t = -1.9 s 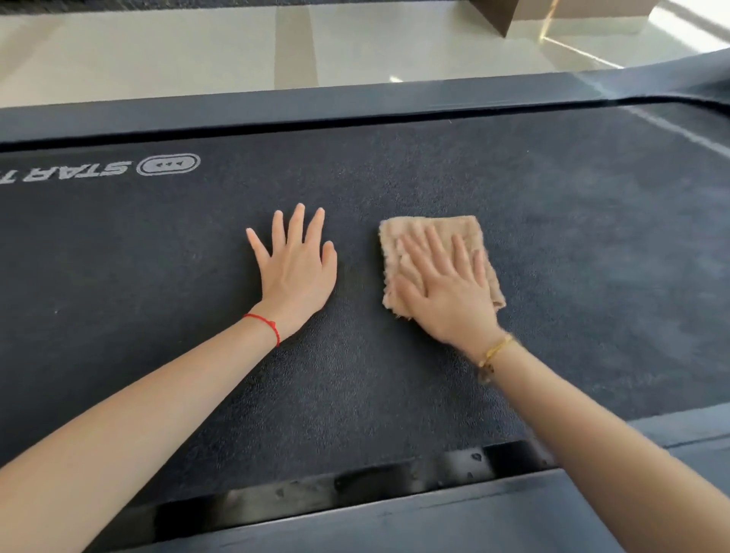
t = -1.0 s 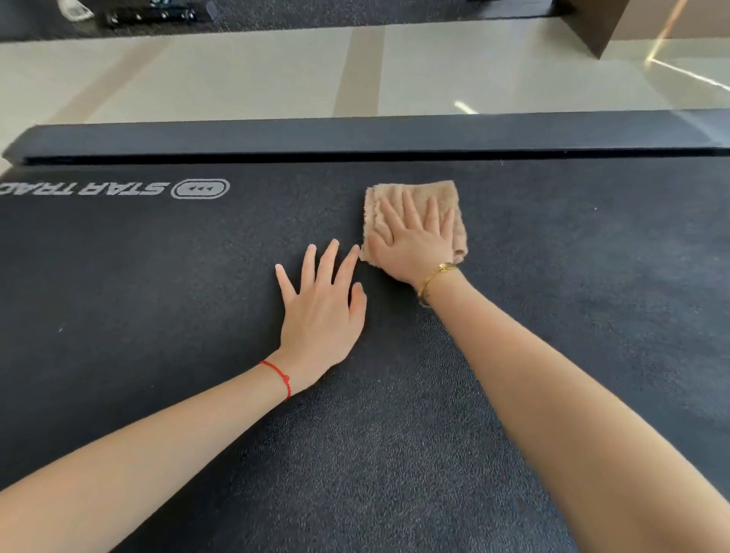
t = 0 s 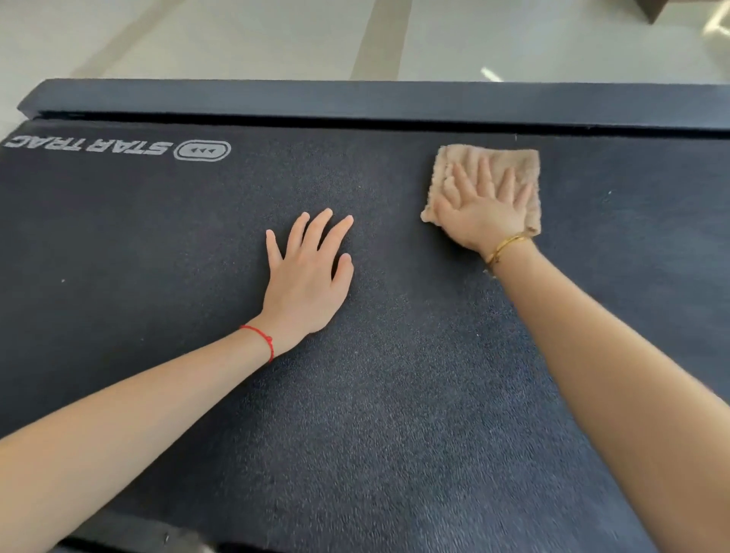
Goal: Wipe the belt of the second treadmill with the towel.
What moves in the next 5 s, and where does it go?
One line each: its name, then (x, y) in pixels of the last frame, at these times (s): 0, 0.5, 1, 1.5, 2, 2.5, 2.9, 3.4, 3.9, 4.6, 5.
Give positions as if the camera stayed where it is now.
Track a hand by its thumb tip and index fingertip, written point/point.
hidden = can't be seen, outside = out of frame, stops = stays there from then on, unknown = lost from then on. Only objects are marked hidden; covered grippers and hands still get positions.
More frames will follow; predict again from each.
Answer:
folded beige towel: (484, 190) (493, 253) (515, 326) (540, 399) (547, 450) (608, 485) (527, 509) (577, 343) (544, 212) (526, 175) (586, 243)
left hand: (341, 254)/(345, 216) (340, 256)/(344, 220) (341, 255)/(343, 221) (339, 258)/(340, 223) (336, 267)/(337, 230) (333, 284)/(333, 243) (409, 293)/(410, 243) (454, 286)/(449, 238) (466, 280)/(456, 233) (469, 274)/(458, 229) (459, 272)/(456, 230)
right hand: (442, 197)/(458, 163) (443, 259)/(462, 218) (457, 328)/(480, 279) (476, 395)/(503, 335) (480, 442)/(509, 376) (526, 466)/(563, 402) (471, 510)/(488, 428) (516, 347)/(530, 292) (501, 215)/(513, 179) (489, 185)/(492, 150) (533, 251)/(544, 208)

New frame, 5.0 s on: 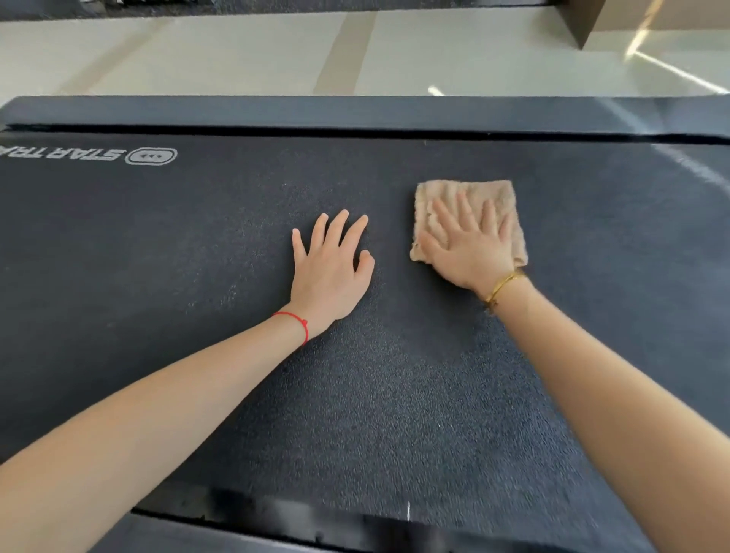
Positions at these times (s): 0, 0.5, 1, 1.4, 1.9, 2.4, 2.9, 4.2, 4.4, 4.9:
folded beige towel: (469, 223) (488, 315) (489, 407) (585, 439) (606, 358) (593, 231) (500, 178) (663, 431) (727, 422) outside
left hand: (361, 251)/(360, 216) (362, 252)/(361, 217) (363, 254)/(361, 221) (364, 265)/(363, 232) (444, 268)/(441, 230) (451, 271)/(443, 229) (451, 266)/(442, 225) (478, 281)/(477, 238) (502, 282)/(500, 237) (550, 264)/(541, 225)
right hand: (424, 231)/(437, 196) (434, 322)/(453, 271) (424, 414)/(449, 349) (514, 433)/(544, 371) (550, 354)/(568, 304) (551, 232)/(562, 199) (465, 184)/(473, 155) (597, 428)/(622, 365) (646, 406)/(681, 353) (727, 329)/outside

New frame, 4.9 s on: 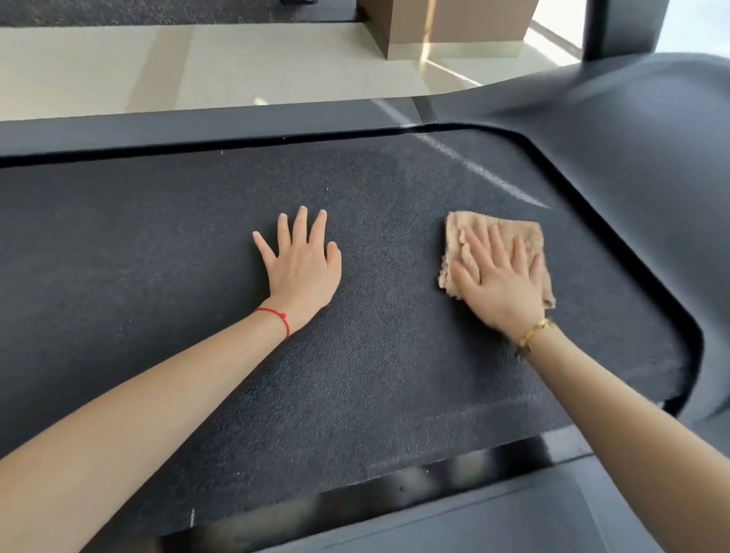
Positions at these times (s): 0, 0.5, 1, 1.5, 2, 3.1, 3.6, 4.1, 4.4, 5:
folded beige towel: (496, 259) (453, 210) (390, 165) (385, 154) (483, 177) (559, 287) (571, 364) (554, 387) (615, 334) (563, 312)
left hand: (330, 241)/(319, 209) (336, 243)/(323, 211) (335, 242)/(322, 209) (336, 241)/(323, 209) (334, 242)/(324, 211) (372, 298)/(356, 260) (374, 306)/(357, 267) stops
right hand: (456, 262)/(468, 228) (422, 217)/(424, 187) (362, 172)/(365, 149) (353, 164)/(356, 141) (449, 185)/(453, 164) (516, 296)/(523, 257) (530, 377)/(535, 324) (504, 406)/(510, 344) (568, 338)/(580, 296) (518, 318)/(528, 275)

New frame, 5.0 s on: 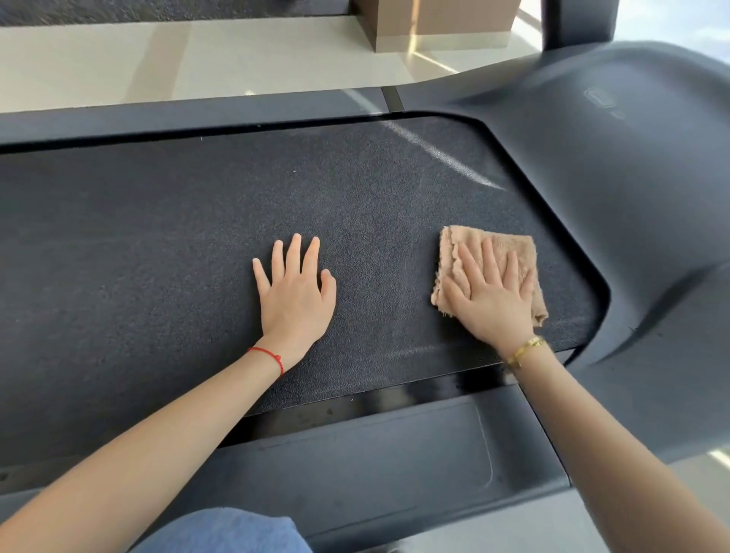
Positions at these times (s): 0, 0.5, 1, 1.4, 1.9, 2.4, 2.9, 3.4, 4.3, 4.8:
folded beige towel: (488, 275) (415, 298) (360, 304) (330, 265) (345, 190) (303, 152) (329, 196) (328, 305) (302, 287) (209, 274)
left hand: (323, 271)/(312, 236) (275, 277)/(264, 243) (232, 285)/(219, 251) (231, 286)/(220, 254) (212, 257)/(197, 225) (212, 255)/(197, 224) (207, 255)/(194, 225) (210, 257)/(194, 226) (138, 306)/(124, 273) (58, 318)/(49, 282)
right hand: (448, 280)/(461, 244) (383, 316)/(383, 270) (330, 333)/(323, 286) (294, 290)/(293, 248) (313, 198)/(322, 171) (273, 160)/(283, 138) (300, 212)/(300, 183) (297, 336)/(292, 288) (265, 309)/(265, 263) (179, 299)/(167, 263)

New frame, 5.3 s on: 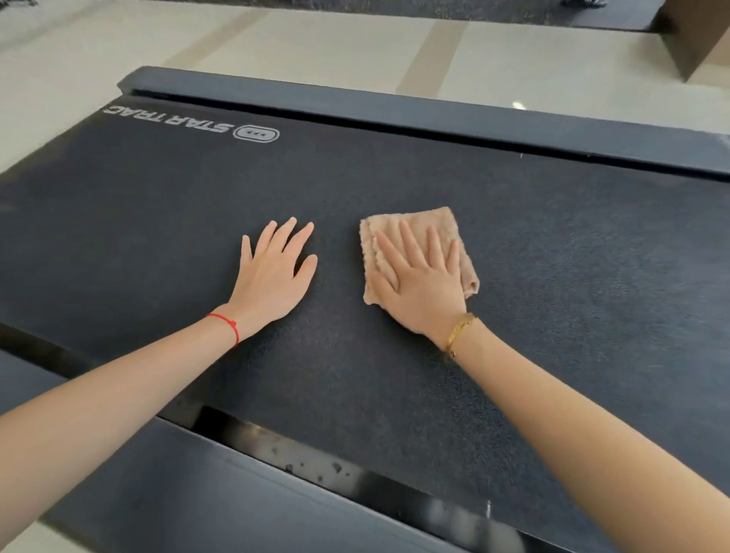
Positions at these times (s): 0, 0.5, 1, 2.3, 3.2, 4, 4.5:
folded beige towel: (416, 255) (427, 280) (463, 363) (441, 245) (402, 177) (356, 260) (244, 242)
left hand: (310, 255)/(306, 222) (308, 257)/(305, 223) (303, 268)/(308, 232) (304, 235)/(307, 203) (304, 223)/(304, 192) (222, 286)/(228, 246) (153, 245)/(161, 212)
right hand: (378, 267)/(383, 229) (382, 285)/(400, 245) (410, 359)/(443, 314) (398, 242)/(424, 212) (367, 181)/(379, 157) (313, 271)/(328, 231) (206, 254)/(219, 217)

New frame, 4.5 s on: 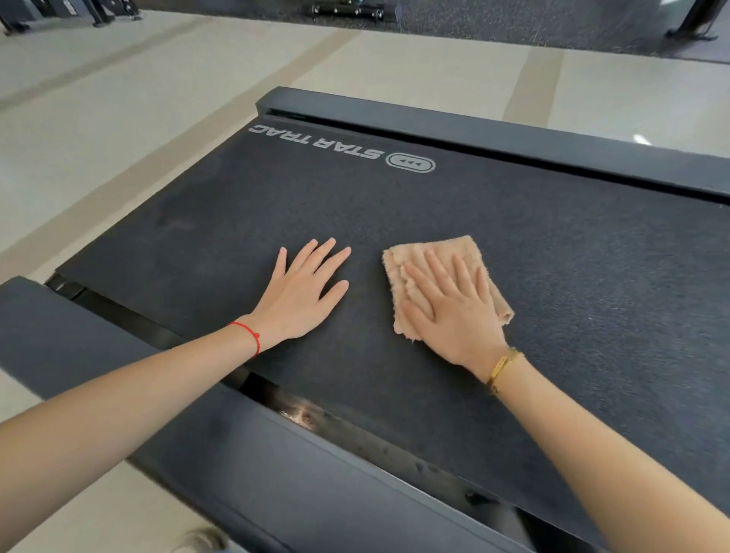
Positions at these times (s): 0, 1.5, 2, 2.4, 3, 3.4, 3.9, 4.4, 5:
folded beige towel: (445, 287) (383, 291) (372, 286) (318, 262) (355, 162) (272, 161) (276, 179) (320, 237) (225, 249)
left hand: (342, 280)/(344, 246) (282, 258)/(288, 226) (257, 255)/(259, 226) (244, 242)/(246, 215) (232, 228)/(229, 201) (229, 226)/(227, 200) (226, 227)/(226, 202) (214, 246)/(219, 219) (176, 240)/(190, 215)
right hand: (407, 297)/(413, 257) (342, 289)/(366, 254) (334, 292)/(352, 254) (281, 274)/(292, 238) (322, 165)/(339, 147) (242, 171)/(248, 151) (244, 187)/(251, 165) (282, 245)/(298, 211) (184, 261)/(197, 227)

